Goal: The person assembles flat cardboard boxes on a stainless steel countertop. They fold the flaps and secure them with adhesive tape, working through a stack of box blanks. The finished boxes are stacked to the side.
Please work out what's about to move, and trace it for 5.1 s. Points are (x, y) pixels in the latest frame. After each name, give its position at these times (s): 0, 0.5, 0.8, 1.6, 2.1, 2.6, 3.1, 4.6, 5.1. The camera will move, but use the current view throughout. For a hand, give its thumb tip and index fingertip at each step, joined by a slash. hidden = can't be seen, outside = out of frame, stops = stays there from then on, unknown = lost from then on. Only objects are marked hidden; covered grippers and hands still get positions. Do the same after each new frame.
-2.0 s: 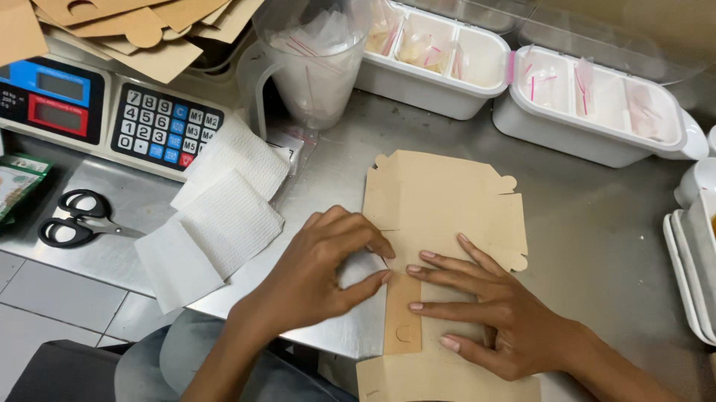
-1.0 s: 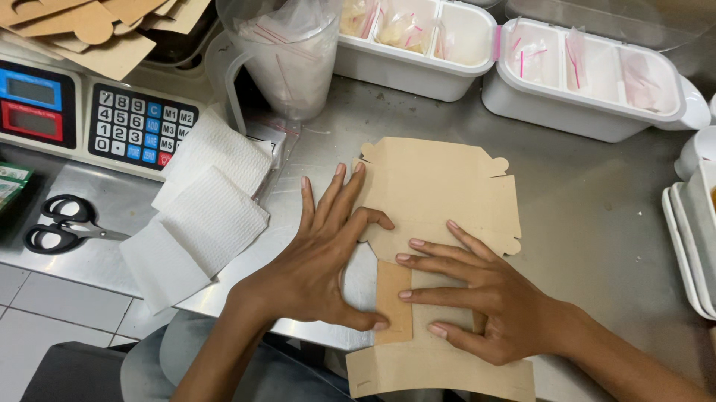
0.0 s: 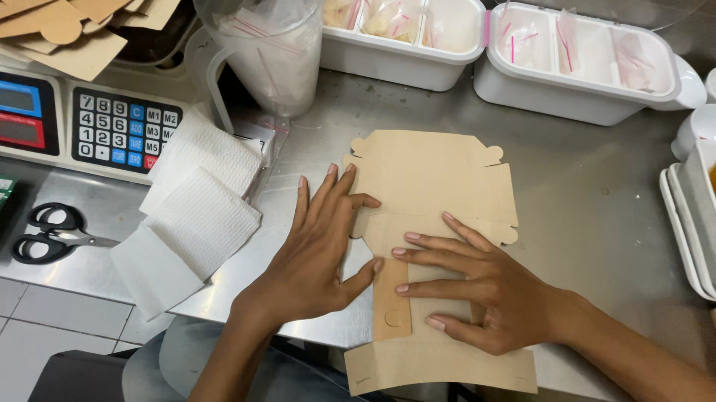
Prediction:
brown cardboard box blank: (434, 252) (434, 252) (433, 251) (435, 252) (436, 254) (437, 254) (440, 255) (445, 257) (429, 191)
left hand: (383, 263)/(379, 212) (385, 305)/(384, 221) (382, 324)/(385, 223) (381, 325)/(387, 222) (378, 263)/(383, 217) (383, 322)/(388, 221) (387, 348)/(400, 221) (358, 307)/(368, 272) (362, 252)/(365, 221)
right hand: (430, 319)/(397, 296) (429, 319)/(398, 296) (429, 320)/(398, 297) (429, 320)/(398, 297) (430, 319)/(399, 297) (431, 320)/(400, 297) (487, 275)/(444, 267) (541, 282)/(529, 272) (531, 204)/(496, 189)

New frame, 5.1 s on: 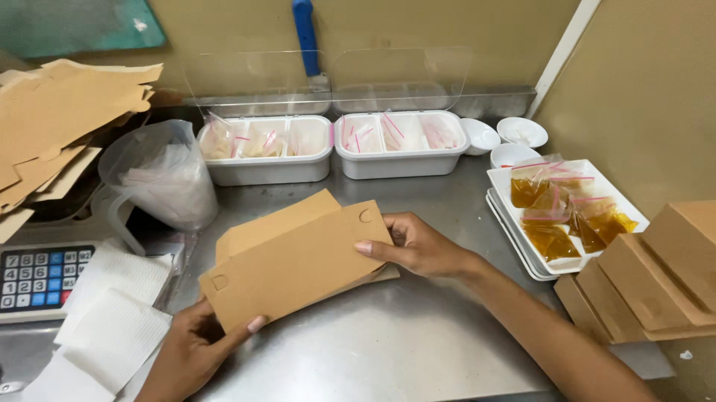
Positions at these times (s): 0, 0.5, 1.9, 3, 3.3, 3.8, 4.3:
brown cardboard box blank: (298, 259) (279, 261) (311, 312) stops
left hand: (259, 325)/(262, 298) (219, 314)/(210, 303) (349, 246)/(352, 223) (350, 260)/(359, 255) stops
right hand: (361, 248)/(344, 244) (359, 253)/(341, 259) (369, 240)/(382, 257) (371, 250)/(362, 218) (371, 259)/(361, 219) (365, 292)/(356, 224) (376, 233)/(382, 228)

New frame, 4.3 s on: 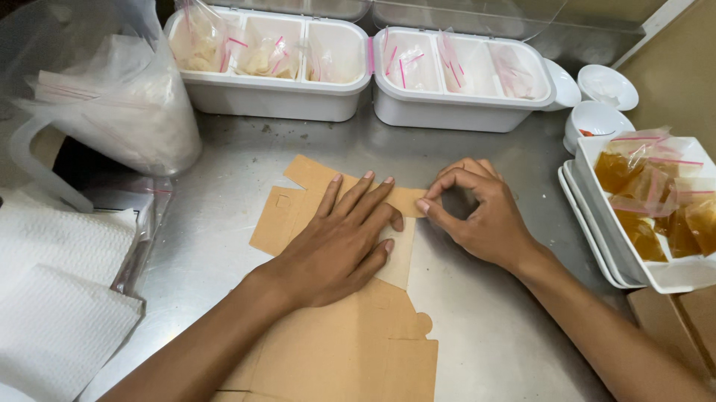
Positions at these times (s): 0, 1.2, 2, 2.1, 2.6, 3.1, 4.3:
right hand: (419, 205)/(428, 200) (410, 239)/(424, 240) (400, 290)/(418, 288) (403, 274)/(418, 273) (414, 220)/(426, 223) (408, 240)/(424, 242) (402, 292)/(414, 288)

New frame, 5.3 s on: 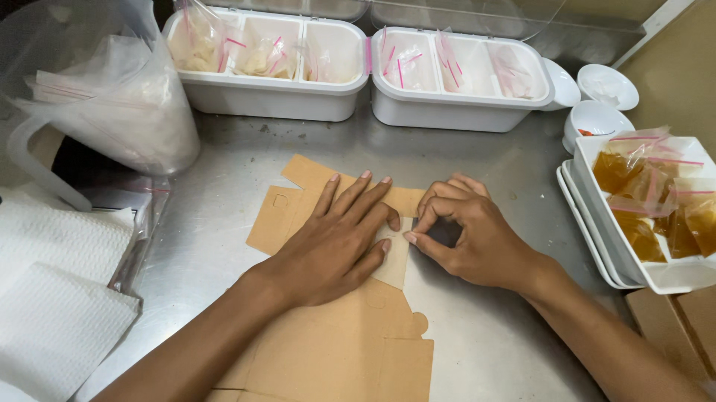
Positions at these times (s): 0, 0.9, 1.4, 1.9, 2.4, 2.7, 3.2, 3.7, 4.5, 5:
brown cardboard box blank: (332, 307) (331, 306) (330, 294) (349, 296) (361, 304) (367, 306) (372, 309) (372, 310) stops
left hand: (384, 243)/(394, 231) (383, 241)/(388, 225) (284, 194)/(277, 183) (287, 193)/(278, 187) (291, 240)/(276, 217) (290, 210)/(287, 225) (313, 232)/(308, 220) (307, 222)/(306, 205) (302, 259)/(309, 222) (299, 294)/(311, 233)
right hand: (409, 238)/(424, 241) (397, 290)/(416, 286) (381, 261)/(386, 259) (320, 224)/(303, 191) (336, 239)/(314, 205) (340, 235)/(320, 205) (349, 237)/(329, 223) (343, 244)/(342, 247) stops

